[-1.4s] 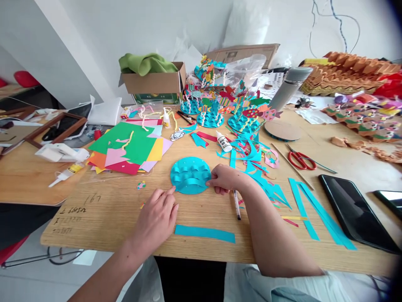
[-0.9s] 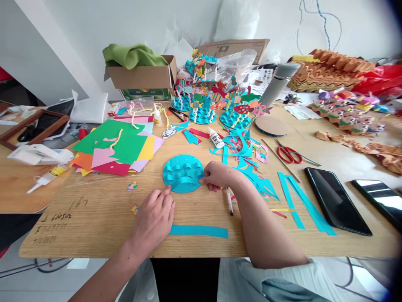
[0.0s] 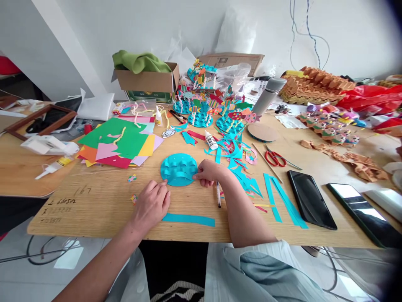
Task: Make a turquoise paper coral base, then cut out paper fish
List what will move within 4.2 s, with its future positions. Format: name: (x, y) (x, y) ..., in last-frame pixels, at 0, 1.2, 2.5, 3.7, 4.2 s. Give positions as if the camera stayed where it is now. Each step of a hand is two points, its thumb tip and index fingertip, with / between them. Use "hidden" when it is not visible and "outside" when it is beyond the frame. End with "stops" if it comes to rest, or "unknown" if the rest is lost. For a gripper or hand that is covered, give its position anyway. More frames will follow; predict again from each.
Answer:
left hand: (169, 193)/(168, 196) (169, 193)/(170, 192) (170, 172)/(167, 177) (169, 164)/(170, 163) (169, 179)/(170, 172)
right hand: (194, 180)/(202, 182) (194, 180)/(202, 183) (195, 153)/(197, 160) (180, 181)/(176, 177) (180, 181)/(176, 178)

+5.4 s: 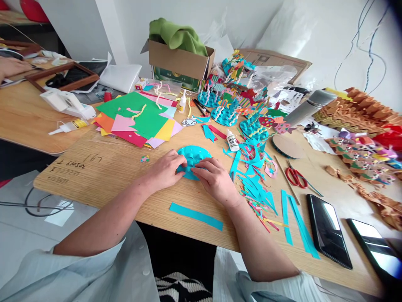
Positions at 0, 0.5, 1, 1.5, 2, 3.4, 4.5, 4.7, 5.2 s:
left hand: (181, 171)/(184, 169) (183, 172)/(187, 171) (172, 164)/(180, 168) (173, 167)/(180, 173) (173, 168)/(180, 173) (181, 170)/(180, 173) (182, 171)/(180, 173) (181, 171)/(180, 173) (175, 170)/(179, 173)

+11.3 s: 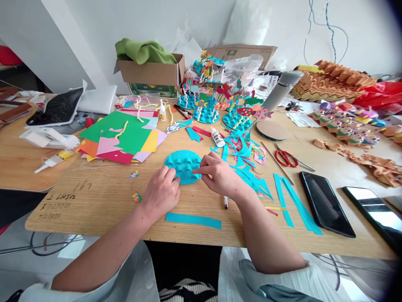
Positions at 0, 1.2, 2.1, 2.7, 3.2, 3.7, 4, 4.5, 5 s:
left hand: (175, 183)/(178, 183) (175, 184)/(178, 184) (175, 184)/(177, 185) (174, 190)/(181, 180) (174, 188)/(182, 177) stops
right hand: (203, 172)/(192, 177) (201, 178)/(191, 183) (202, 178)/(190, 180) (209, 189)/(192, 177) (214, 194)/(192, 178) (210, 194)/(193, 177) (208, 193)/(192, 179) (202, 183)/(192, 178) (207, 191)/(192, 179)

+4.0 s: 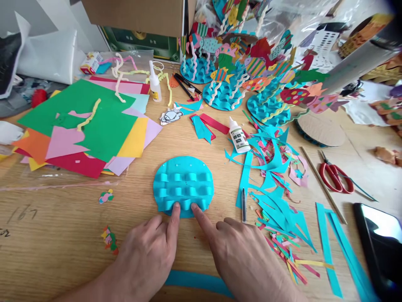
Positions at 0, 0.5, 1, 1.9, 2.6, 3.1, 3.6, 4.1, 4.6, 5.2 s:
right hand: (218, 237)/(195, 207) (209, 222)/(195, 206) (216, 230)/(194, 204) (202, 220)/(192, 210) (203, 216)/(190, 206) (202, 216)/(190, 207) (203, 217)/(190, 207) (204, 219)/(189, 206) (205, 221)/(190, 209) (202, 220)/(188, 207)

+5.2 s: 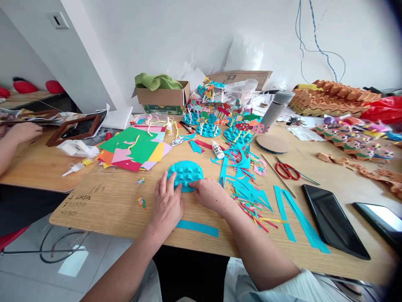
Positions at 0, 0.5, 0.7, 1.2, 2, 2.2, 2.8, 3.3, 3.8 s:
round turquoise paper base with wavy strips: (185, 176) (185, 176) (185, 176) (185, 176) (185, 176) (185, 176) (182, 184) stops
left hand: (177, 196)/(184, 185) (171, 197)/(178, 181) (164, 199)/(171, 186) (166, 198)/(172, 187) (165, 196)/(170, 183) (163, 198)/(164, 178) (161, 177)/(157, 163) (151, 185)/(149, 175) (158, 163)/(158, 159)
right hand: (196, 189)/(189, 188) (197, 189)/(189, 185) (198, 189)/(189, 186) (198, 190)/(189, 186) (202, 169)/(198, 162) (206, 169)/(207, 155) (208, 173)/(206, 166) (201, 165)/(201, 160) (205, 161)/(202, 173)

